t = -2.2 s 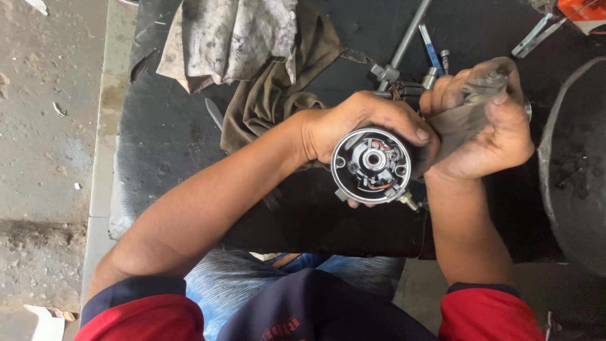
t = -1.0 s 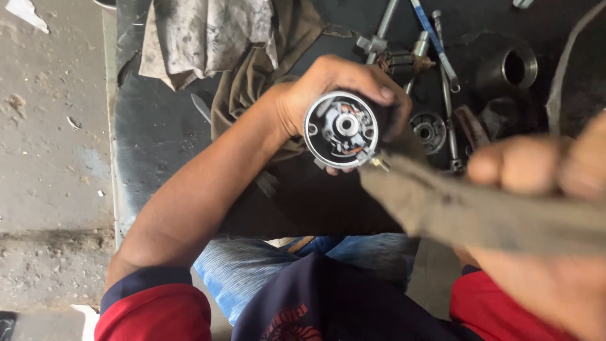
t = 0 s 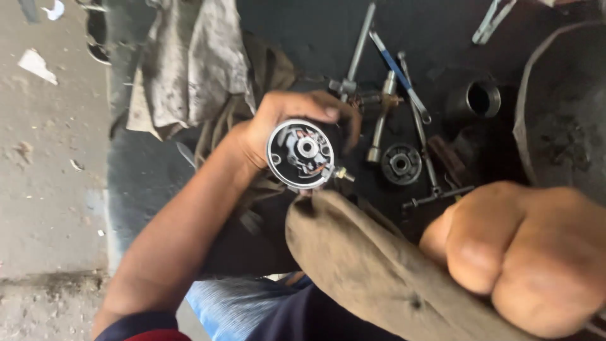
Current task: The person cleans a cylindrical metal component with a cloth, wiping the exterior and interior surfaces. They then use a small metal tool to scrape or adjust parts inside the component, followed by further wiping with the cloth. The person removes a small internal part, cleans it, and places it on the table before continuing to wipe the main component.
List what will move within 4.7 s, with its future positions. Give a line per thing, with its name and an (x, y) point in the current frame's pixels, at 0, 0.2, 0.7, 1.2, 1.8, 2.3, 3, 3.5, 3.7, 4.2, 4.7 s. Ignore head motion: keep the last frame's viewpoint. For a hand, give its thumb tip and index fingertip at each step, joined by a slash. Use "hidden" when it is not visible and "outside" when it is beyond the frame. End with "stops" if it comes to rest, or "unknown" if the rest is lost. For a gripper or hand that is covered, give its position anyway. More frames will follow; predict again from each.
cylindrical metal motor housing: (301, 153) (301, 147) (308, 104) (308, 111) (316, 111) (320, 118) (305, 114) (307, 114) (306, 112) (322, 143) (301, 114)
olive-brown cloth: (382, 272) (386, 271) (334, 194) (333, 200) (323, 206) (323, 206) (320, 208) (313, 210) (313, 210) (328, 206) (320, 193)
left hand: (332, 110)/(350, 140) (326, 98)/(344, 134) (306, 55)/(331, 88) (308, 60)/(330, 97) (309, 68)/(325, 85) (309, 78)/(326, 88) (293, 58)/(333, 91) (294, 59)/(332, 90) (294, 57)/(332, 88) (326, 90)/(361, 100) (294, 64)/(328, 100)

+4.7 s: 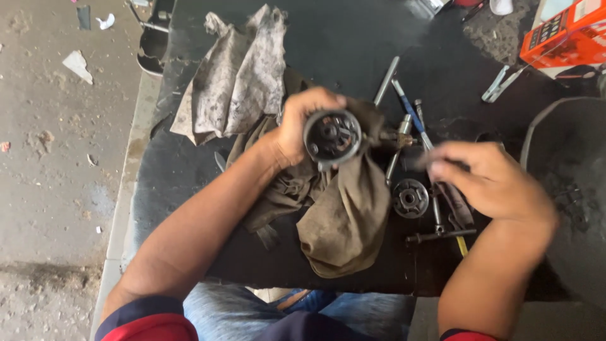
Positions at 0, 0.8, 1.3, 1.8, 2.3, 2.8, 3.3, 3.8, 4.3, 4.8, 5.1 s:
cylindrical metal motor housing: (332, 136) (319, 133) (323, 139) (323, 133) (330, 138) (335, 125) (357, 132) (349, 129) (344, 131) (342, 126) (355, 133)
olive-brown cloth: (341, 208) (341, 208) (341, 208) (341, 208) (360, 206) (368, 195) (340, 194) (341, 193) (355, 197) (356, 197) (344, 189)
small flat metal tool: hidden (386, 156) (405, 126) (389, 158) hidden hidden hidden hidden hidden hidden hidden
left hand: (334, 95)/(357, 128) (325, 95)/(338, 128) (330, 99)/(350, 125) (332, 93)/(356, 124) (336, 102)/(354, 127) (338, 87)/(356, 113) (360, 116)/(352, 113) (347, 112)/(341, 107) (338, 101)/(344, 109) (341, 94)/(368, 119) (347, 101)/(361, 113)
right hand: (441, 157)/(430, 149) (371, 162)/(379, 152) (378, 155)/(410, 131) (379, 176)/(386, 153) (433, 179)/(424, 168) (463, 137)/(447, 138) (371, 137)/(382, 143) (356, 145)/(366, 151) (374, 161)/(380, 161) (435, 143)/(434, 140) (377, 141)/(386, 142)

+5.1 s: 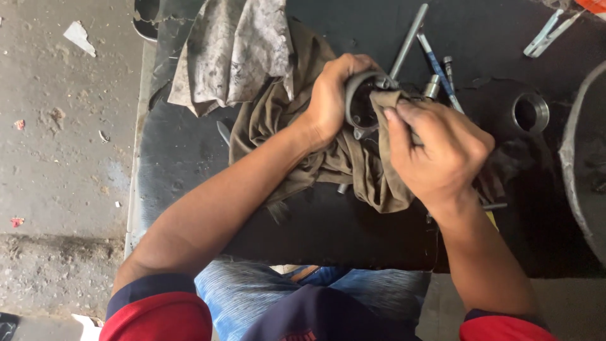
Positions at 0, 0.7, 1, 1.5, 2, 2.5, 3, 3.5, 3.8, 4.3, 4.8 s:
cylindrical metal motor housing: (367, 99) (364, 93) (347, 77) (355, 88) (340, 115) (371, 111) (363, 113) (363, 116) (363, 115) (349, 137) (355, 152)
olive-brown cloth: (355, 163) (350, 163) (359, 167) (372, 164) (375, 170) (357, 164) (343, 163) (345, 163) (366, 168) (390, 181) (385, 197)
left hand: (357, 61)/(374, 75) (350, 60)/(352, 72) (328, 45)/(344, 55) (354, 47)/(386, 83) (367, 76)/(373, 123) (373, 74)/(392, 93) (373, 94)/(368, 95) (374, 97)/(374, 98) (370, 73)/(384, 93) (386, 91)/(383, 139) (376, 163)/(399, 128)
right hand: (393, 106)/(404, 107) (377, 97)/(387, 103) (402, 84)/(414, 93) (448, 83)/(461, 88) (432, 116)/(456, 115) (393, 132)/(406, 127) (370, 122)/(380, 125) (373, 119)/(385, 122) (406, 140)/(419, 134) (469, 128)/(475, 120) (483, 166)/(483, 143)

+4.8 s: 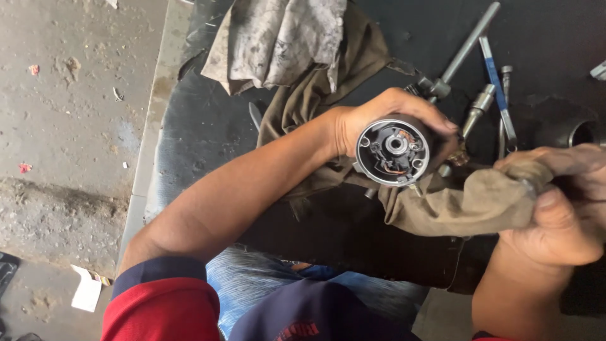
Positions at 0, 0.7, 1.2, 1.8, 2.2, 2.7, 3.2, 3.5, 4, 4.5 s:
cylindrical metal motor housing: (393, 152) (401, 159) (409, 139) (426, 127) (424, 138) (407, 114) (417, 122) (425, 129) (417, 124) (398, 130)
olive-brown cloth: (421, 207) (417, 208) (389, 178) (378, 175) (390, 183) (406, 180) (387, 175) (392, 178) (396, 174) (414, 194)
left hand: (414, 166)/(449, 133) (427, 158)/(456, 143) (433, 103)/(450, 121) (430, 93)/(411, 97) (428, 108)/(423, 89) (402, 66)/(419, 94) (421, 85)/(419, 97) (432, 95)/(429, 92) (420, 88)/(414, 86) (423, 96)/(409, 120)
right hand: (543, 192)/(548, 166) (526, 202)/(527, 168) (459, 167)/(477, 151) (441, 130)/(448, 154) (425, 138)/(431, 138) (504, 134)/(512, 136) (458, 131)/(470, 140) (443, 123)/(449, 133) (452, 128)/(456, 129) (556, 180)/(545, 184)

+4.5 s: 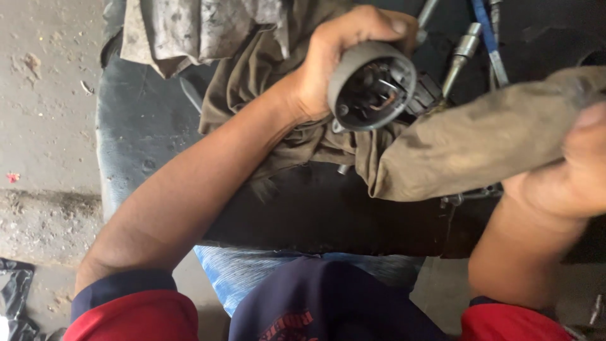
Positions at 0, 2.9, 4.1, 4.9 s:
cylindrical metal motor housing: (372, 85) (372, 50) (358, 40) (368, 62)
olive-brown cloth: (402, 156) (357, 132) (388, 128) (360, 146)
small flat metal tool: hidden (443, 79) outside (498, 189)
left hand: (397, 37)/(385, 71) (354, 15)/(352, 22) outside/(395, 38) (375, 7)/(404, 23)
right hand: (569, 122)/(555, 129) (460, 87)/(462, 78) (584, 45)/(570, 37) (444, 178)/(438, 167)

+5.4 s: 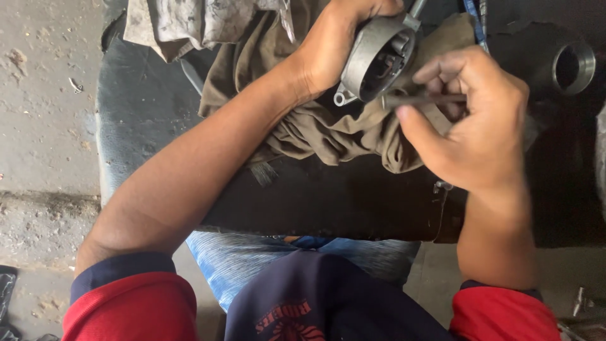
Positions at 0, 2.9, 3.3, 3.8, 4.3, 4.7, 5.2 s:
cylindrical metal motor housing: (379, 59) (367, 59) (370, 55) (365, 57) (360, 58) (347, 35) (363, 55)
small flat metal tool: (423, 99) (421, 95) (422, 86) (389, 94) (427, 98) (445, 67) (436, 70)
left hand: (382, 2)/(386, 33) (342, 26)/(348, 24) (352, 22)/(350, 34) unknown
right hand: (413, 96)/(434, 76) (402, 83)/(412, 91) (412, 77)/(417, 80) (376, 91)/(388, 93) (404, 90)/(415, 90) (414, 92)/(423, 76) (416, 98)/(415, 100)

